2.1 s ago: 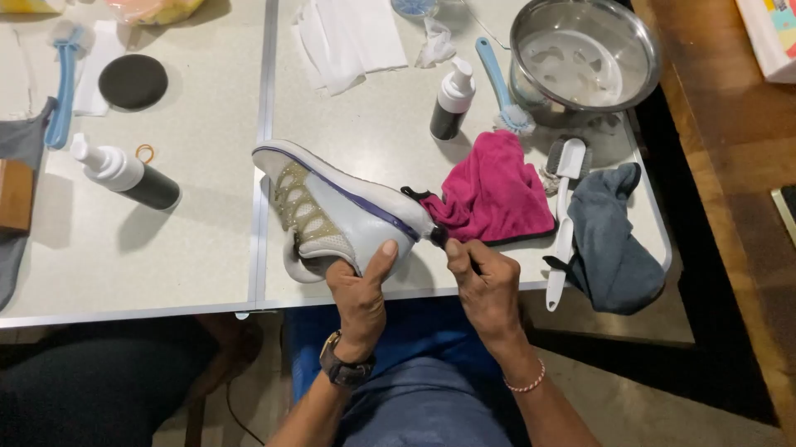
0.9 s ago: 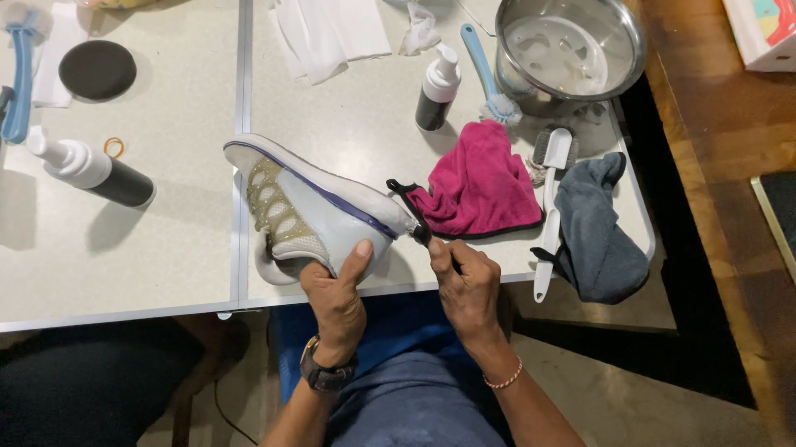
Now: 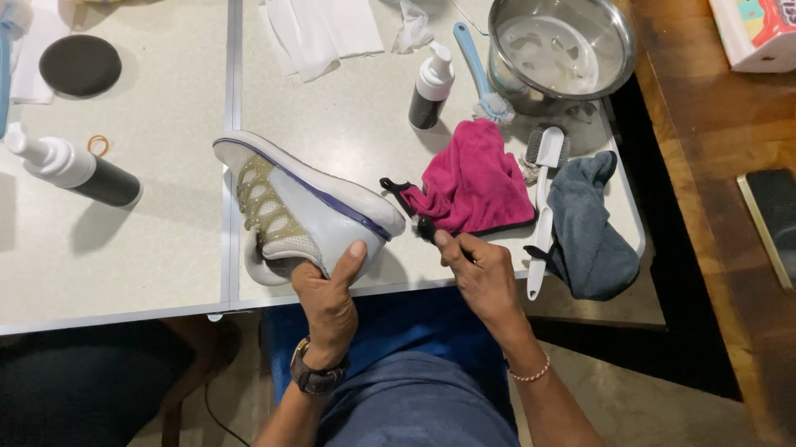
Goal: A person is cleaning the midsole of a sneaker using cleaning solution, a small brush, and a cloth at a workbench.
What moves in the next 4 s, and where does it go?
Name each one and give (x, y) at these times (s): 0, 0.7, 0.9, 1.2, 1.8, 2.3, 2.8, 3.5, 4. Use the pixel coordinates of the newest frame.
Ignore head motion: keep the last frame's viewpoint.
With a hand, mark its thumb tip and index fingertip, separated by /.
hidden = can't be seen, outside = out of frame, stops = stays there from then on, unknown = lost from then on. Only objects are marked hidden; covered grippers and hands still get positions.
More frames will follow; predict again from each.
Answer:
small black brush: (439, 238) (552, 183) (536, 183) (548, 204) stops
pink cloth with black trim: (470, 184) (470, 184) (470, 184) (470, 184) (439, 200) (414, 208) (409, 219) (427, 223) (418, 243)
left hand: (363, 243)/(357, 239) (361, 258)/(358, 256) (370, 255)/(364, 250) (373, 262)/(369, 258) (389, 255)/(381, 250) (390, 262)/(383, 258) (393, 248)/(385, 243) (387, 249)/(380, 245) (349, 226)/(341, 218)
right hand: (439, 235)/(445, 269) (548, 186)/(551, 197) (532, 194)/(545, 182) (475, 185)/(513, 157) (464, 213)/(463, 206) (411, 233)/(426, 221) (397, 224)/(406, 191) (416, 244)/(433, 210) (432, 255)/(447, 223)

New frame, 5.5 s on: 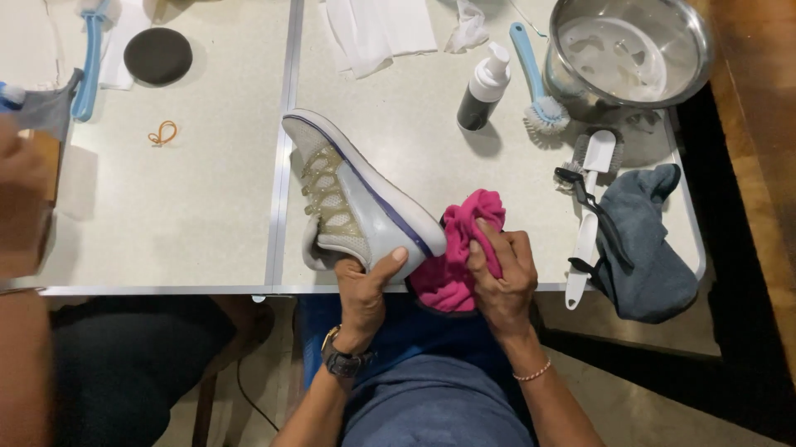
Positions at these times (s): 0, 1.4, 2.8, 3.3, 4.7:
gray sneaker with purple stripe: (354, 199) (412, 213) (403, 203) (379, 168) (385, 157)
pink cloth with black trim: (460, 252) (486, 238) stops
black and white foam pump bottle: (484, 89) (484, 89) (478, 91) (516, 83) (416, 236)
left hand: (412, 247)/(403, 238) (375, 240)/(338, 239) (339, 230)/(357, 206) (333, 213)/(333, 188) (361, 192)/(351, 184)
right hand: (474, 243)/(479, 221) (477, 182)/(487, 158) (455, 107)/(495, 69) (489, 109)/(530, 38) (397, 243)/(394, 210)

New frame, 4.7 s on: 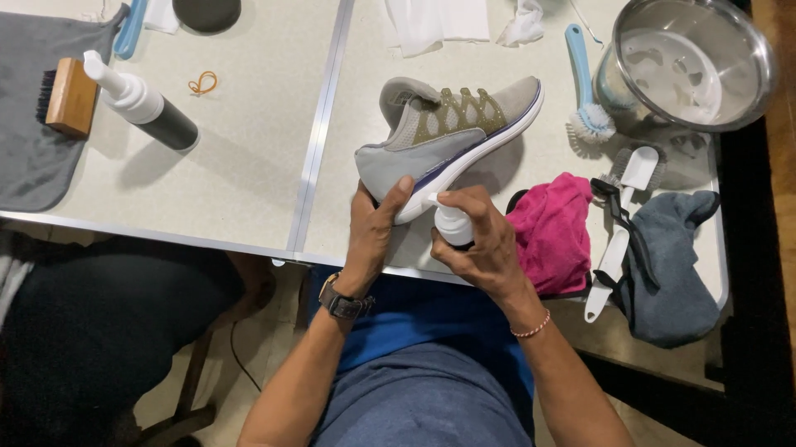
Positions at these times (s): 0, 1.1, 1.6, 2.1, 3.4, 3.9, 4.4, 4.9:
gray sneaker with purple stripe: (442, 139) (439, 138) (441, 138) (439, 137) (438, 141) (425, 156) stops
small black brush: (626, 226) (626, 226) (626, 226) (626, 226) (626, 226) (638, 231) (720, 154) (680, 87)
black and white foam pump bottle: (454, 225) (457, 215) (474, 203) (466, 203) (554, 132) stops
left hand: (416, 171)/(397, 162) (417, 168)/(400, 159) (416, 170)/(398, 161) (415, 167)/(399, 159) (398, 180)/(391, 168) (378, 193)/(380, 179) (378, 194)/(380, 182) (380, 194)/(386, 185)
right hand: (434, 229)/(440, 195) (439, 222)/(451, 187) (453, 212)/(478, 167) (447, 215)/(466, 174) (595, 116)/(599, 97) (630, 227)/(635, 221) (724, 164)/(713, 165) (675, 99)/(681, 88)

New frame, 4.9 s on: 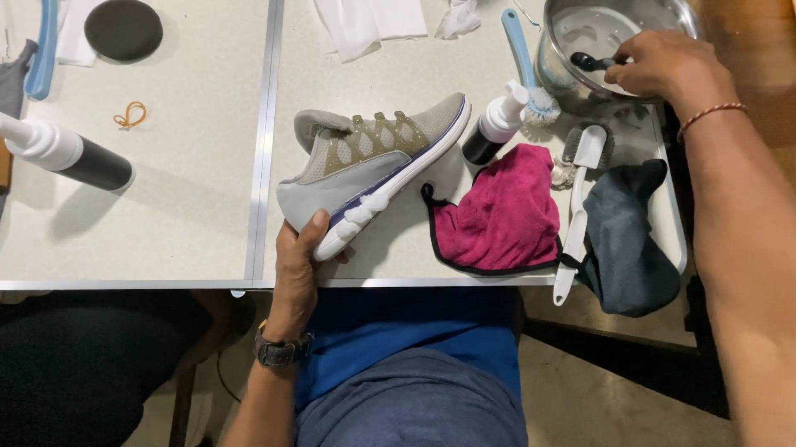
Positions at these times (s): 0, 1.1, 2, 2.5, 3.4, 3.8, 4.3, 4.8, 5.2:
small black brush: (616, 62) (680, 80) (694, 83) (686, 171) (418, 251) (425, 248) (445, 223) (426, 245) (427, 248)
left hand: (323, 213)/(333, 201) (326, 213)/(340, 202) (326, 210)/(334, 199) (336, 205)/(324, 193) (349, 212)/(327, 189) stops
right hand: (612, 74)/(617, 62) (687, 89)/(695, 79) (691, 104)/(704, 100) (685, 171)/(689, 147) (403, 248)/(410, 247) (411, 245)/(415, 248) (435, 214)/(440, 222) (408, 242)/(417, 239) (411, 242)/(417, 244)

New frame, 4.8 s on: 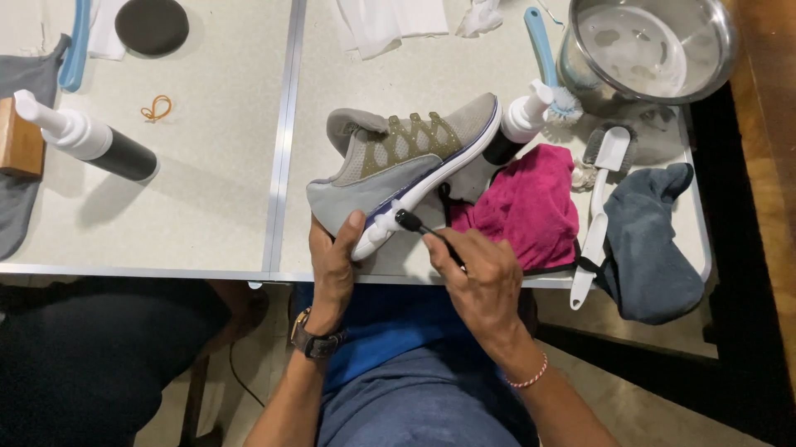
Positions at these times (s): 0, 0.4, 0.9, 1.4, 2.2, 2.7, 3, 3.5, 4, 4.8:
small black brush: (443, 243) (443, 246) (468, 224) (458, 226) (456, 226) (443, 242) (440, 240) (454, 242) (459, 239) (443, 243)
left hand: (367, 205)/(347, 182) (365, 205)/(345, 181) (373, 211)/(348, 186) (366, 212)/(343, 185) (368, 219)/(342, 187) (373, 221)/(344, 187) (371, 218)/(345, 186) (369, 216)/(346, 189) (370, 212)/(347, 184) (364, 202)/(348, 177)
right hand: (425, 240)/(434, 237) (428, 240)/(434, 242) (457, 219)/(461, 222) (447, 225)/(453, 229) (444, 230)/(461, 237) (429, 244)/(449, 249) (425, 241)/(444, 243) (440, 246)/(443, 243) (445, 237)/(448, 234) (425, 241)/(432, 238)

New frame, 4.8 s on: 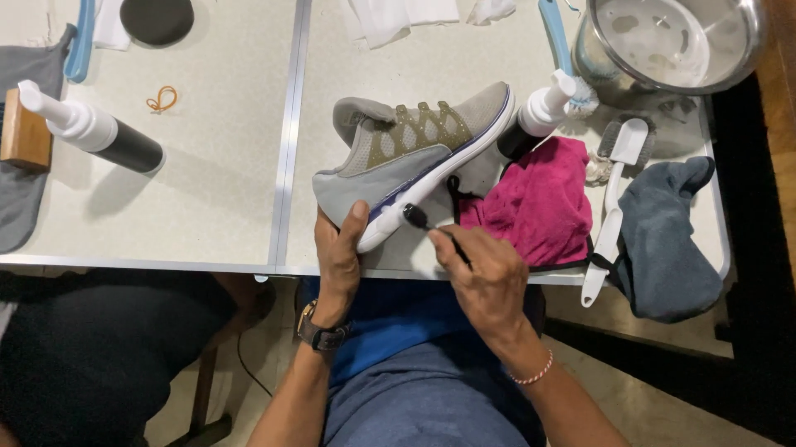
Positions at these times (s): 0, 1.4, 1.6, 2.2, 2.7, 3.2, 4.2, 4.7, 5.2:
small black brush: (450, 238) (462, 211) (486, 196) (499, 174) (482, 179) (477, 181) (445, 215) (447, 225) (453, 222)
right hand: (432, 236)/(439, 234) (446, 208)/(456, 207) (473, 192)/(482, 195) (482, 176)/(498, 171) (456, 188)/(479, 182) (450, 184)/(466, 177) (426, 219)/(441, 212) stops

